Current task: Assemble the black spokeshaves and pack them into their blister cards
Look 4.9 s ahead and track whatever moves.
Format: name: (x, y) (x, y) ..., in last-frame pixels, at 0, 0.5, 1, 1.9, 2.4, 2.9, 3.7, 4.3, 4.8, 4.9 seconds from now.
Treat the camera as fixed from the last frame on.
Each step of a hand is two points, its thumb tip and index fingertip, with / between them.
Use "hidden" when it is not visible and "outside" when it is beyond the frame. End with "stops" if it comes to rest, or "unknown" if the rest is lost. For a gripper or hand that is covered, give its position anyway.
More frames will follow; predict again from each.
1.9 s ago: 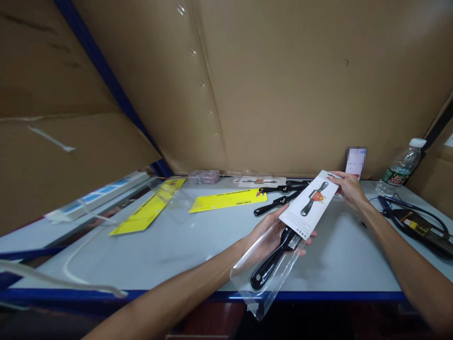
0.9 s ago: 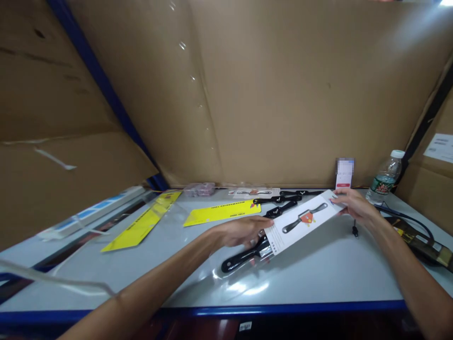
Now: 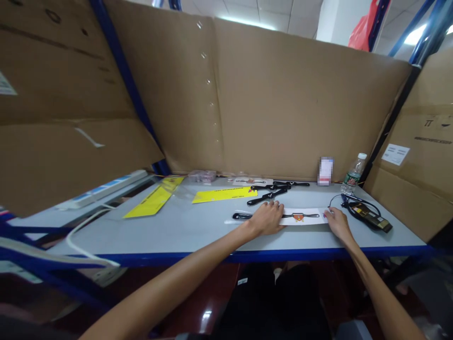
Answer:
white and yellow printed backing card: (301, 216) (298, 215) (296, 227) (280, 245) (271, 271) (263, 268) (247, 246) (243, 245) (237, 238) (236, 237)
black spokeshave: (246, 216) (243, 219) (239, 218) (247, 222) (224, 243) (218, 237) (205, 229) hidden hidden hidden
clear plastic blister shell: (256, 220) (253, 221) (251, 223) (253, 227) (232, 244) (225, 238) (215, 230) hidden hidden hidden
left hand: (286, 225)/(281, 213) (289, 226)/(279, 212) (279, 235)/(277, 219) (278, 260)/(283, 258) (222, 247)/(252, 234) (214, 244)/(243, 234) (219, 243)/(250, 237) (227, 242)/(253, 236) (228, 242)/(247, 230) (229, 242)/(247, 230)
right hand: (326, 212)/(324, 211) (325, 210)/(325, 210) (317, 224)/(320, 214) (289, 271)/(294, 244) (284, 300)/(289, 258) (276, 297)/(281, 254) (270, 275)/(275, 238) (277, 246)/(266, 236) (259, 235)/(252, 232) (259, 235)/(253, 230)

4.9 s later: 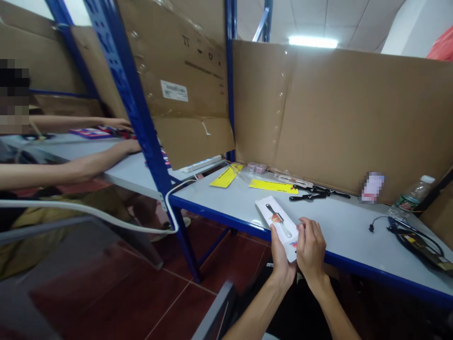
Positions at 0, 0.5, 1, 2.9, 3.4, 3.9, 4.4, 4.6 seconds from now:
white and yellow printed backing card: (279, 224) (298, 231) (365, 224) (365, 213) stops
black spokeshave: (308, 197) (308, 197) (308, 197) (308, 197) (308, 197) (312, 201) (299, 202) (293, 202)
clear plastic blister shell: (241, 172) (241, 172) (241, 172) (246, 179) (271, 212) (273, 214) (290, 207) (290, 213)
left hand: (275, 225)/(290, 220) (302, 232)/(311, 236) (326, 260)/(327, 279) (246, 182)/(247, 181) (269, 209)/(263, 205) (275, 215)/(267, 207) (296, 212)/(288, 196) (293, 209)/(287, 197)
right hand: (303, 226)/(297, 222) (318, 241)/(317, 249) (360, 239)/(358, 237) (332, 217)/(336, 229) (313, 205)/(314, 199) (319, 206)/(323, 212) unknown

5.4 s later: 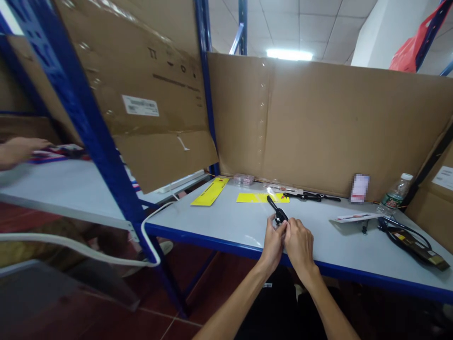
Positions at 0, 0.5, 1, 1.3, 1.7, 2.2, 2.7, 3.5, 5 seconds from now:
black spokeshave: (280, 215) (282, 215) (283, 216) (291, 214) (326, 227) (308, 259) (306, 262) (337, 215) (291, 244)
clear plastic blister shell: (280, 228) (282, 228) (283, 229) (287, 232) (285, 240) (296, 274) (295, 282) (297, 258) (293, 258)
left hand: (289, 220)/(279, 213) (289, 224)/(279, 213) (291, 221)/(280, 212) (287, 216)/(279, 208) (283, 216)/(291, 214) (304, 267)/(315, 252) (306, 283)/(314, 246) (290, 233)/(294, 224) (306, 258)/(283, 231)
right hand: (291, 224)/(287, 227) (298, 235)/(289, 229) (301, 237)/(292, 232) (301, 230)/(297, 230) (345, 224)/(346, 228) (318, 237)/(323, 234) (315, 234)/(324, 231) (367, 203)/(369, 216) (307, 283)/(308, 268)

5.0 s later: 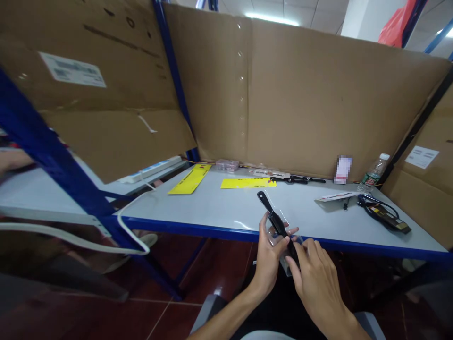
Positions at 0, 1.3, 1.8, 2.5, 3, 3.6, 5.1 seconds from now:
black spokeshave: (277, 225) (285, 233) (297, 243) (307, 241) (305, 245) (301, 218) (319, 163)
clear plastic blister shell: (279, 236) (290, 256) (301, 263) (299, 263) (300, 268) (294, 234) (282, 202)
left hand: (291, 235)/(269, 214) (296, 245)/(278, 221) (307, 259)/(288, 224) (293, 233)/(299, 223) (302, 247)/(301, 229) (301, 243)/(296, 207) (287, 184)/(290, 189)
right hand: (292, 256)/(293, 244) (306, 257)/(301, 250) (292, 217)/(292, 210) (309, 204)/(308, 210) (301, 209)/(312, 217) (300, 188)/(307, 195) (329, 148)/(333, 153)

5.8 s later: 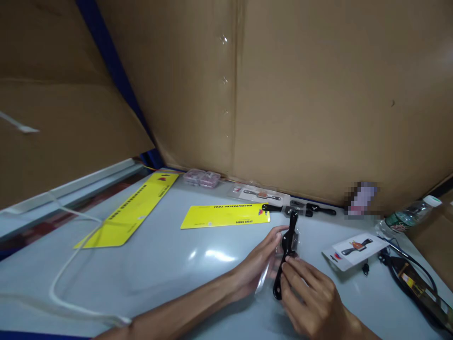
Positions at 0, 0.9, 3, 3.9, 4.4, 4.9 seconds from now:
black spokeshave: (288, 246) (289, 271) (287, 290) (287, 337) (271, 304) (262, 283)
clear plastic blister shell: (281, 262) (286, 275) (285, 298) outside (269, 312) (259, 290)
white and yellow printed backing card: (226, 216) (226, 216) (221, 218) hidden hidden (407, 310)
left hand: (285, 234)/(290, 227) (276, 292)/(299, 250) (270, 306)/(302, 278) outside/(296, 297) unknown
right hand: (289, 293)/(276, 283) (348, 239)/(342, 243) (259, 229)/(250, 226) unknown

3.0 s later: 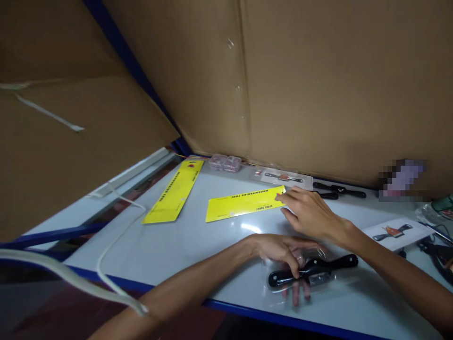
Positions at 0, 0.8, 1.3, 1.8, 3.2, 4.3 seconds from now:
black spokeshave: (315, 270) (321, 320) (303, 285) (292, 263) hidden (284, 248)
clear plastic blister shell: (313, 276) (320, 328) (301, 291) (289, 269) hidden (284, 249)
white and yellow printed backing card: (246, 202) hidden hidden (451, 304) (414, 313) (392, 297)
left hand: (300, 283)/(329, 260) outside/(327, 284) unknown

